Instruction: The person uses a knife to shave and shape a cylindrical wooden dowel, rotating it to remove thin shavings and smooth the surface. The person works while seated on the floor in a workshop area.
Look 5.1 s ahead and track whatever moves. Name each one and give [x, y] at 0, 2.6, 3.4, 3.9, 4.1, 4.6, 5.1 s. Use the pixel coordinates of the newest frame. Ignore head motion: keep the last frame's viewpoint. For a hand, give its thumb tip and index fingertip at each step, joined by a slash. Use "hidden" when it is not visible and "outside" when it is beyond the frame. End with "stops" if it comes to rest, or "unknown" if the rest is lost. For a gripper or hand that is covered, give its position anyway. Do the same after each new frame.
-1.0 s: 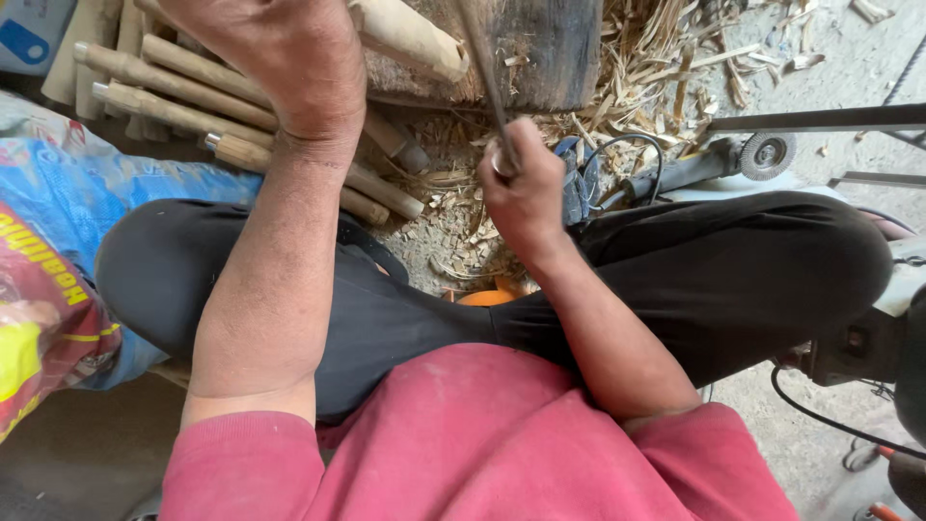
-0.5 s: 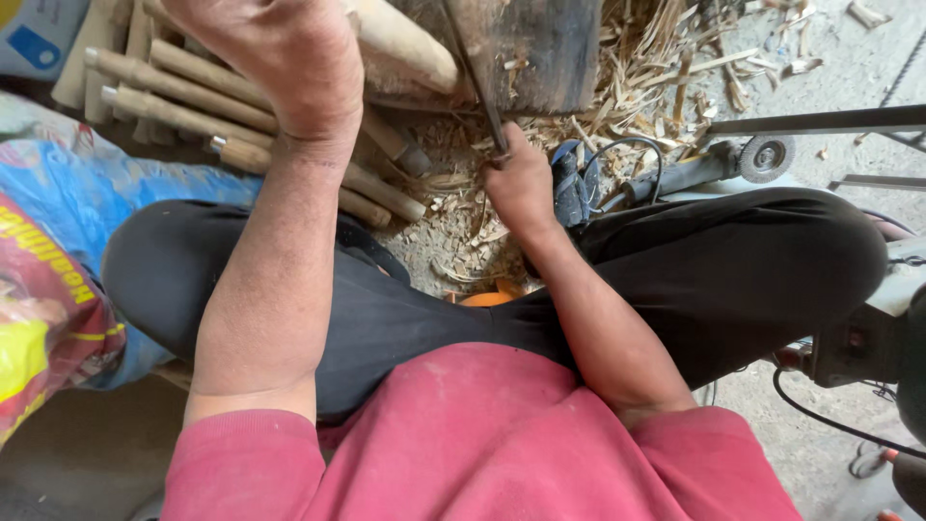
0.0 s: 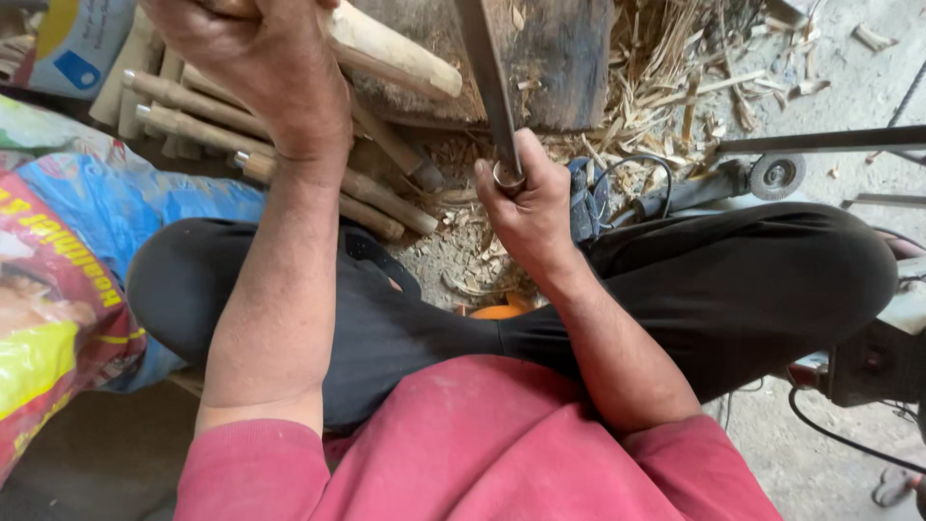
pale wooden dowel with metal ferrule: [347, 29] [377, 41] [362, 41] [361, 22] [370, 29] [367, 35] [380, 14]
long steel knife with red handle: [491, 84] [497, 92] [484, 77] [459, 67] [461, 79] [495, 74] [482, 55]
left hand: outside/[243, 19] outside outside outside outside outside outside
right hand: [484, 166]/[499, 170] [487, 163]/[498, 169] [497, 180]/[495, 171] [488, 169]/[495, 165] [489, 173]/[497, 177] [501, 162]/[499, 145] [495, 157]/[502, 155]

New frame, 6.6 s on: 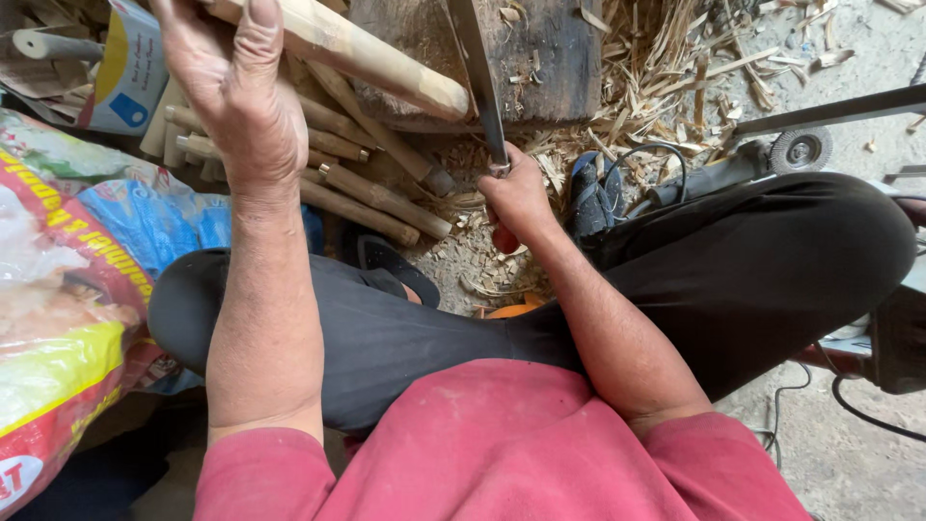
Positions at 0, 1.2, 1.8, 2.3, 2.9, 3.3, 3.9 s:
pale wooden dowel with metal ferrule: [330, 39] [314, 76] [335, 64] [358, 72] [361, 74] [347, 65] [323, 63]
long steel knife with red handle: [482, 84] [443, 100] [464, 99] [487, 101] [475, 102] [499, 81] [465, 92]
left hand: [270, 16]/outside [274, 25]/[215, 0] [288, 31]/[262, 85] [323, 31]/[314, 73] [329, 41]/[317, 88] [318, 22]/[271, 10] [278, 30]/[211, 8]
right hand: [485, 183]/[482, 163] [472, 177]/[472, 159] [482, 167]/[491, 175] [490, 158]/[503, 166] [486, 154]/[496, 163] [496, 144]/[506, 145] [484, 169]/[492, 164]

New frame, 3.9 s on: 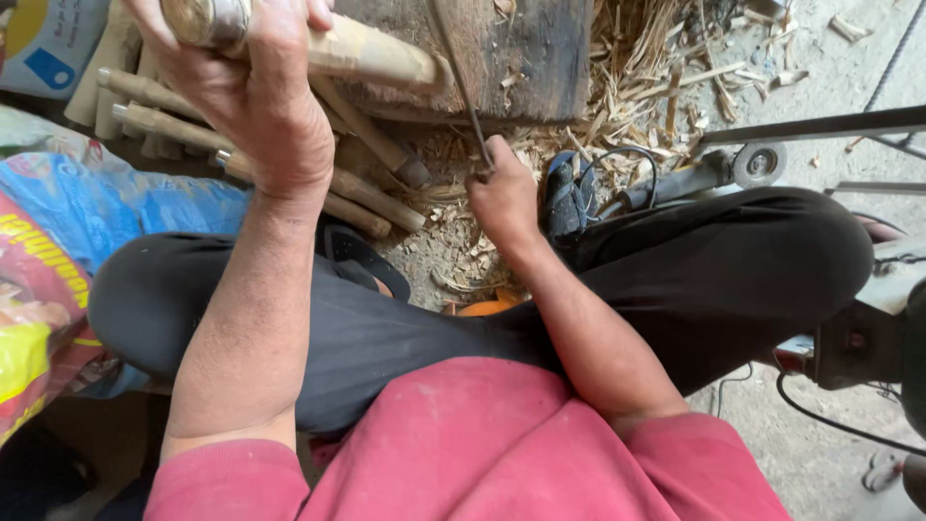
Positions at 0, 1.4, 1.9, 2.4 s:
pale wooden dowel with metal ferrule: [327, 46] [342, 71] [373, 91] [381, 88]
long steel knife with red handle: [462, 84] [496, 92] [532, 71] [461, 68]
left hand: [277, 2]/outside [324, 47]/[272, 1] [349, 62]/[338, 10] [346, 157]/[352, 67]
right hand: [477, 167]/[486, 163] [473, 164]/[488, 179] [503, 195]/[487, 209] [484, 215]/[463, 208]

